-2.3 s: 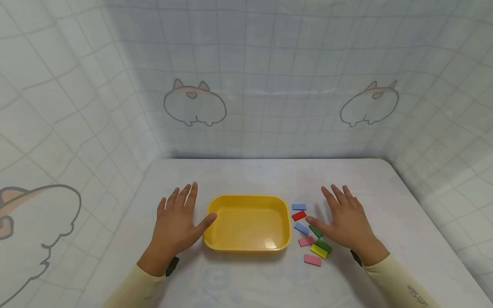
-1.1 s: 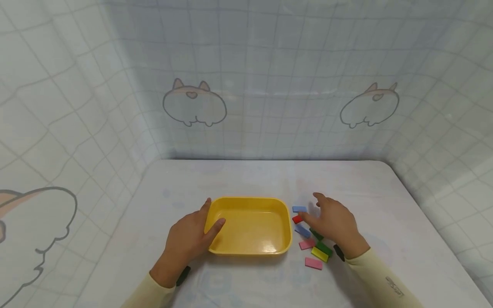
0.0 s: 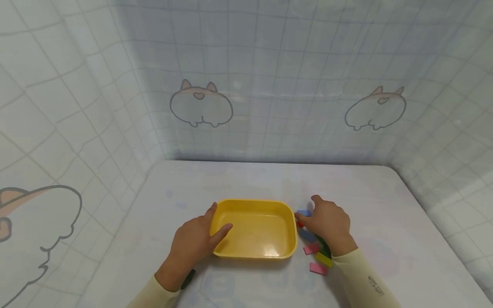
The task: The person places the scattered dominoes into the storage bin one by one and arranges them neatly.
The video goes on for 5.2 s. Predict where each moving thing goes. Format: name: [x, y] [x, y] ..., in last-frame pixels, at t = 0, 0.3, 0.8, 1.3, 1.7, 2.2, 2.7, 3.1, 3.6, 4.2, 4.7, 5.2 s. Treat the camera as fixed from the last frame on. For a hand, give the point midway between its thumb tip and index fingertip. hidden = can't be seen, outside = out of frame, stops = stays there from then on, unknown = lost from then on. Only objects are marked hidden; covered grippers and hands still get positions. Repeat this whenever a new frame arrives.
light blue domino: [303, 213] [303, 213] [303, 213] [303, 213] [303, 213] [303, 213] [303, 213] [304, 212] [303, 212] [304, 211] [303, 204] [295, 187]
right hand: [299, 210] [298, 211] [299, 212] [298, 208] [298, 211] [299, 213] [299, 214] [299, 216] [297, 214] [296, 211] [295, 202] [290, 185]

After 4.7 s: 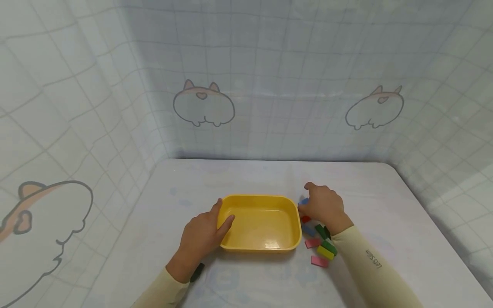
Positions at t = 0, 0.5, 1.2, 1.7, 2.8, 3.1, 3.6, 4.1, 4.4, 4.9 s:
light blue domino: [304, 202] [297, 185] [263, 188] [238, 201] [231, 216] stops
right hand: [297, 199] [292, 183] [255, 186] [230, 199] [223, 216] [222, 216] [222, 218] [233, 209] [255, 198] [301, 198]

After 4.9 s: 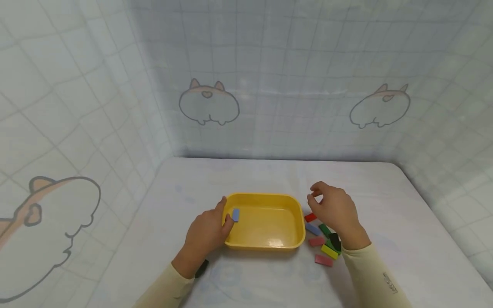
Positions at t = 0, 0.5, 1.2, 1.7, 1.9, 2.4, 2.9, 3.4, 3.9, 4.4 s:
right hand: [305, 195] [305, 211] [305, 216] stops

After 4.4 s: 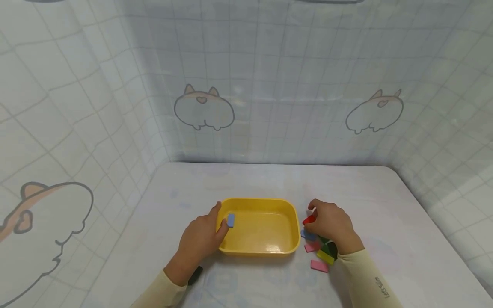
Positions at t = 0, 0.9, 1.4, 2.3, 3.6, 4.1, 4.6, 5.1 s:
red domino: [310, 219] [307, 213] [298, 203] [272, 198] [234, 208] [233, 214] [234, 218] [234, 221]
right hand: [301, 224] [299, 214] [291, 202] [265, 197] [227, 210] [225, 216] [224, 218] [225, 223]

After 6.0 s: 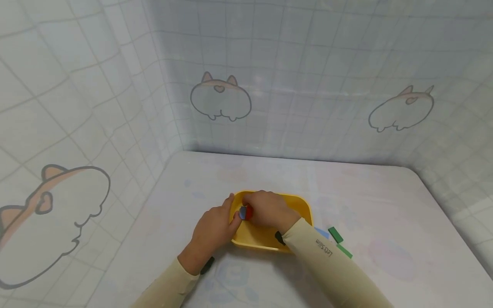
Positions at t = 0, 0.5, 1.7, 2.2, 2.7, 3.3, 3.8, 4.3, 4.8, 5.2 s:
green domino: [335, 234] [335, 234] [335, 234] [335, 234] [335, 234] [335, 234] [335, 234] [335, 234] [332, 230] [331, 225]
right hand: [240, 214] [237, 212] [263, 204] [304, 198] [322, 199] [327, 218] [329, 228] [327, 232] [324, 227] [324, 223]

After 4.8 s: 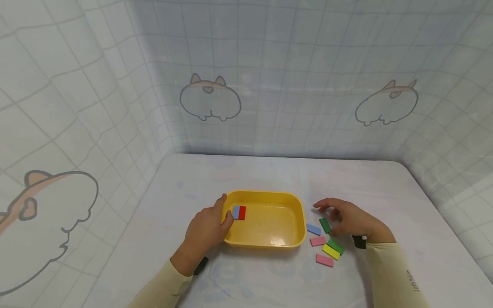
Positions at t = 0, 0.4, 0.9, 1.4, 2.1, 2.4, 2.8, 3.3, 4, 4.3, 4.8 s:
green domino: [325, 225] [324, 220] [324, 219] [324, 217] [322, 217] [320, 212] [313, 191] [292, 183] [267, 182] [255, 187] [248, 197]
right hand: [317, 222] [317, 218] [318, 217] [318, 216] [316, 216] [314, 210] [306, 191] [286, 183] [261, 185] [250, 190] [242, 201]

